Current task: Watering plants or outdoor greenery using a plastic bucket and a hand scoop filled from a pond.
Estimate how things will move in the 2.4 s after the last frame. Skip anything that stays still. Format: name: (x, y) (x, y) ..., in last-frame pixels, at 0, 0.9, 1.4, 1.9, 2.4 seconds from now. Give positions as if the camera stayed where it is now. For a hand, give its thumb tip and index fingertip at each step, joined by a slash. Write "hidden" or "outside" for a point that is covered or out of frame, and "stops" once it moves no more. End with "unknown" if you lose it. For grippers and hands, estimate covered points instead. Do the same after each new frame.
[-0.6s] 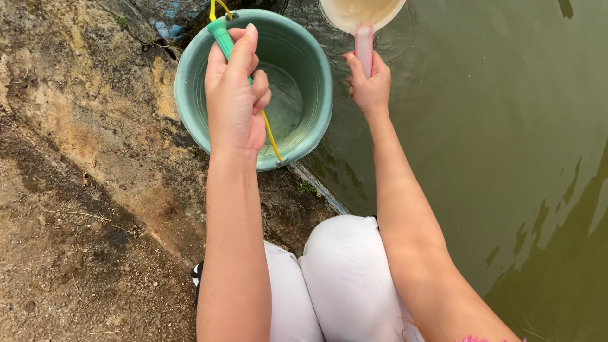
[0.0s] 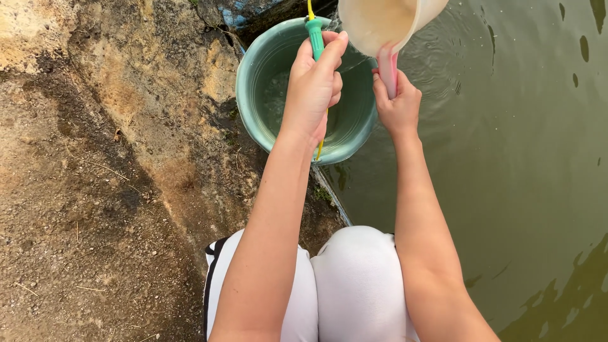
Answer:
green plastic bucket with yellow handle: (309, 91) (323, 88) (344, 77) (360, 74) (326, 86)
white plastic scoop with pink handle: (388, 21) (393, 33) (421, 141) (383, 128) (418, 90)
left hand: (340, 37)/(340, 41) (350, 37)/(340, 49) (355, 39)/(341, 51) (353, 41)/(341, 50) (324, 39)/(317, 48)
right hand: (377, 76)/(378, 70) (382, 78)/(388, 71) (382, 161)/(394, 162) (370, 133)/(360, 148) (407, 101)/(397, 95)

